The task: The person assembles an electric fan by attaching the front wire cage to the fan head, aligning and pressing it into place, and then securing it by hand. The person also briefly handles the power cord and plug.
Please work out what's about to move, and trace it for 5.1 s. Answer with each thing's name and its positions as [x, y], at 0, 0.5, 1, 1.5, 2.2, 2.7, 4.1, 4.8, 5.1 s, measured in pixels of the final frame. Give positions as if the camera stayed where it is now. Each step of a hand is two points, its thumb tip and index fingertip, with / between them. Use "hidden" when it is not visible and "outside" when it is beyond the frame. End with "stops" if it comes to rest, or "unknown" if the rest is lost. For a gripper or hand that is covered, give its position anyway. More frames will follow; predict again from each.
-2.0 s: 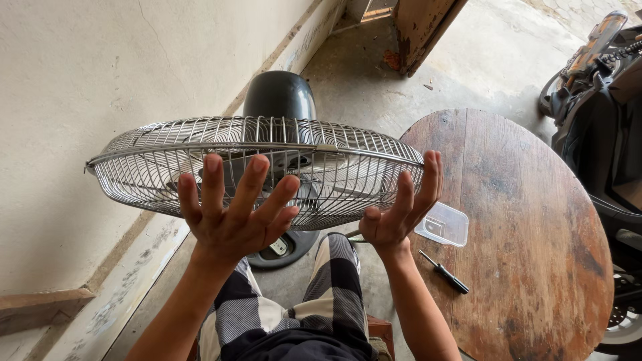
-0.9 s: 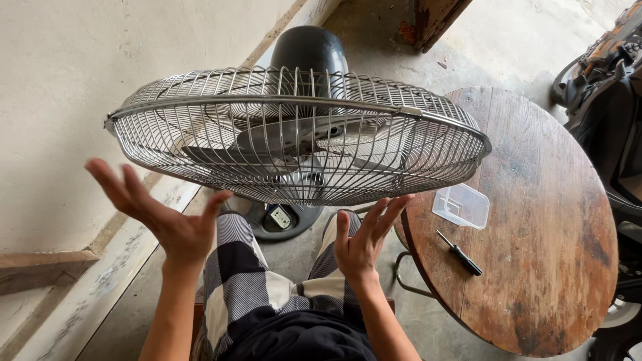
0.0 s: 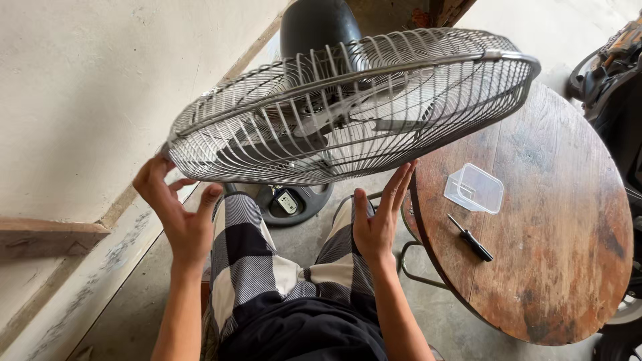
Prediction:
pedestal fan with wire cage: [336, 105] [367, 107] [374, 116] [378, 115] [377, 115] [379, 113] [406, 119] [406, 121] [398, 113]
black fan cord with wired end: hidden hidden hidden [286, 149] [286, 149] [286, 149] [298, 138] [303, 151] [296, 163]
left hand: [218, 188]/[167, 155] [227, 217]/[224, 193] [261, 231]/[266, 210] [295, 233]/[298, 216] [298, 210]/[294, 194] [299, 203]/[297, 192] [291, 153]/[292, 142] [293, 151]/[305, 152] [278, 165]/[294, 171]
right hand: [358, 190]/[405, 164] [337, 199]/[370, 168] [326, 214]/[356, 184] [328, 214]/[343, 188] [334, 208]/[349, 186] [338, 210]/[352, 189] [341, 213]/[343, 196] [336, 199]/[323, 188] [317, 204]/[308, 196]

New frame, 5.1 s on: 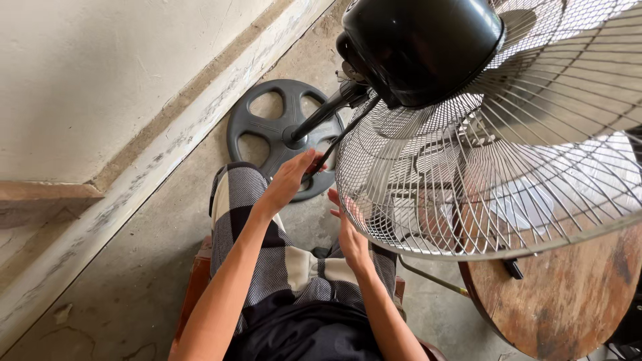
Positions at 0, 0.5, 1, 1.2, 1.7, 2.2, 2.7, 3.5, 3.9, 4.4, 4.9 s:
pedestal fan with wire cage: [469, 115] [457, 113] [481, 128] [481, 128] [481, 128] [481, 128] [481, 128] [481, 128] [481, 128] [495, 107] [460, 123]
black fan cord with wired end: [329, 152] [327, 174] [327, 192] [326, 195] [319, 201] [341, 209] [360, 236] [502, 229] [624, 173] outside outside
left hand: [308, 152]/[322, 160] [318, 188]/[325, 180] [325, 206]/[326, 187] [326, 211]/[325, 187] [308, 191]/[319, 170] [300, 271]/[311, 253] [358, 239]/[372, 207] [496, 181]/[474, 127] [615, 247]/[535, 85] [565, 220]/[585, 51] [462, 195]/[487, 108]
right hand: [345, 202]/[332, 189] [319, 206]/[318, 191] [314, 233]/[306, 228] [316, 237]/[308, 229] [308, 246]/[302, 219] [339, 242]/[341, 177] [380, 289]/[347, 223] [494, 319]/[484, 271] [604, 257]/[605, 216] outside outside

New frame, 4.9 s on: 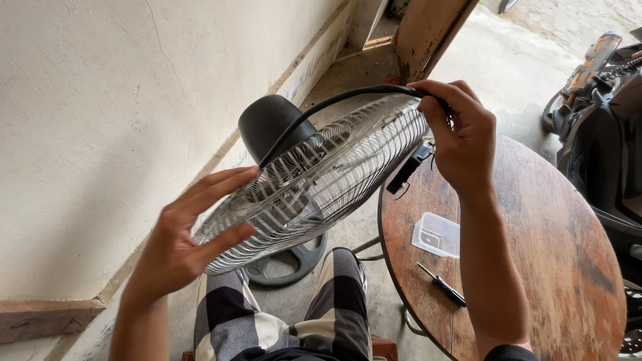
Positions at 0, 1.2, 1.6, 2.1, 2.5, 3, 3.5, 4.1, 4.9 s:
pedestal fan with wire cage: [306, 180] [289, 183] [289, 184] [288, 182] [288, 181] [290, 188] [286, 187] [286, 182] [282, 182]
black fan cord with wired end: [346, 94] [329, 110] [317, 131] [331, 160] [333, 176] hidden hidden hidden hidden
left hand: [253, 233]/[254, 184] [173, 199]/[179, 169] [168, 196]/[170, 166] [170, 186]/[168, 161] [168, 184]/[166, 163] [220, 205]/[186, 163] [207, 206]/[166, 162] [197, 204]/[159, 160] [199, 216]/[145, 163]
right hand: [422, 102]/[415, 86] [394, 115]/[385, 110] [368, 142]/[358, 137] [378, 152]/[365, 141] [379, 149]/[370, 147] [404, 141]/[378, 157] [418, 136]/[393, 148] [388, 132]/[359, 148] [452, 171]/[421, 142]

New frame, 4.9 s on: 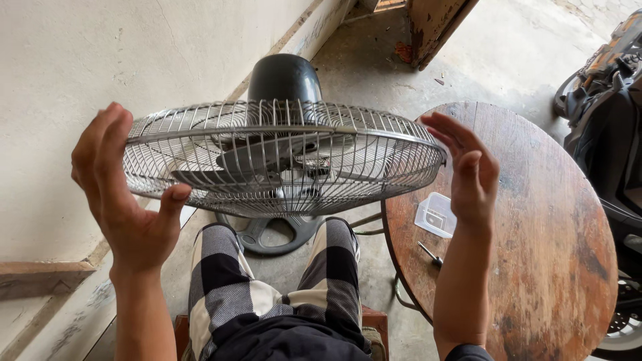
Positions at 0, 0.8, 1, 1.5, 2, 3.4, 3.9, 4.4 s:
pedestal fan with wire cage: [283, 155] [276, 153] [278, 144] [267, 159] stops
left hand: [187, 188]/[126, 123] [199, 183]/[133, 150] [201, 183]/[137, 155] [196, 187]/[119, 144] [282, 123]/[257, 85] [199, 159]/[181, 104] [281, 167]/[256, 91] [289, 131]/[271, 98]
right hand: [473, 157]/[439, 122] [415, 178]/[453, 136] [402, 178]/[446, 148] [405, 184]/[460, 150] [342, 111]/[348, 87] [398, 175]/[416, 120] [376, 142]/[374, 102] [360, 142]/[355, 105]

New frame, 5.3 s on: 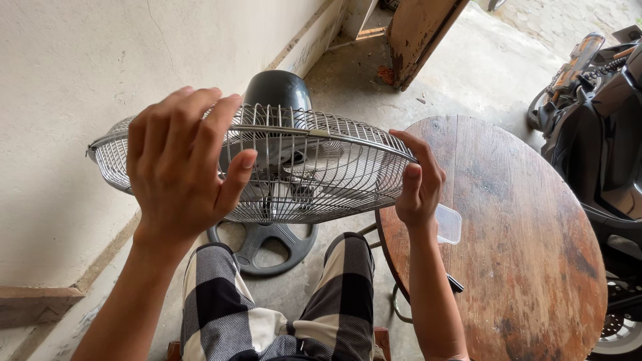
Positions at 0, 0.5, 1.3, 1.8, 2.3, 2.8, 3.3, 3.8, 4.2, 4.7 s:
pedestal fan with wire cage: [271, 160] [270, 164] [270, 158] [272, 158] [268, 160] [266, 158] [250, 153] [254, 141] [250, 146] [252, 154]
left hand: [249, 153]/[230, 104] [233, 177]/[207, 116] [251, 182]/[216, 126] [243, 182]/[212, 124] [231, 181]/[201, 117] [187, 171]/[159, 114] [239, 196]/[168, 167] [287, 217]/[231, 190] [290, 230]/[247, 212] [295, 235]/[257, 216]
right hand: [417, 164]/[399, 133] [421, 160]/[401, 133] [357, 143]/[350, 106] [402, 165]/[394, 119] [403, 186]/[425, 140] [381, 203]/[424, 163] [364, 224]/[406, 182] [353, 229]/[398, 194] [399, 231]/[384, 197] [388, 236]/[358, 208]

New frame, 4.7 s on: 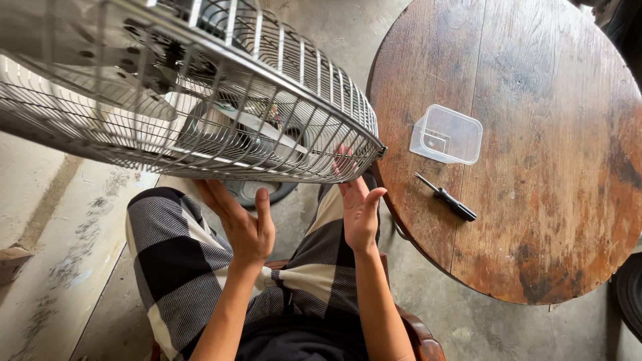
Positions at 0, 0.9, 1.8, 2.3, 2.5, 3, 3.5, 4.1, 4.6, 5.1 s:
pedestal fan with wire cage: [181, 85] [167, 113] [167, 120] [165, 120] [167, 112] [155, 96] [106, 87] [37, 69] [51, 83] [86, 87]
left hand: [265, 195]/[208, 175] [256, 177]/[273, 168] [245, 178]/[265, 176] [247, 177]/[266, 174] [239, 183]/[262, 173] [175, 195]/[181, 172] [69, 217]/outside [113, 195]/outside [72, 194]/outside outside
right hand: [385, 191]/[347, 153] [377, 197]/[321, 176] [369, 178]/[319, 163] [333, 182]/[315, 166] [330, 188]/[318, 167] [334, 209]/[339, 164] [322, 248]/[358, 164] [240, 235]/[314, 160] [216, 222]/[308, 137] [311, 177]/[412, 94]

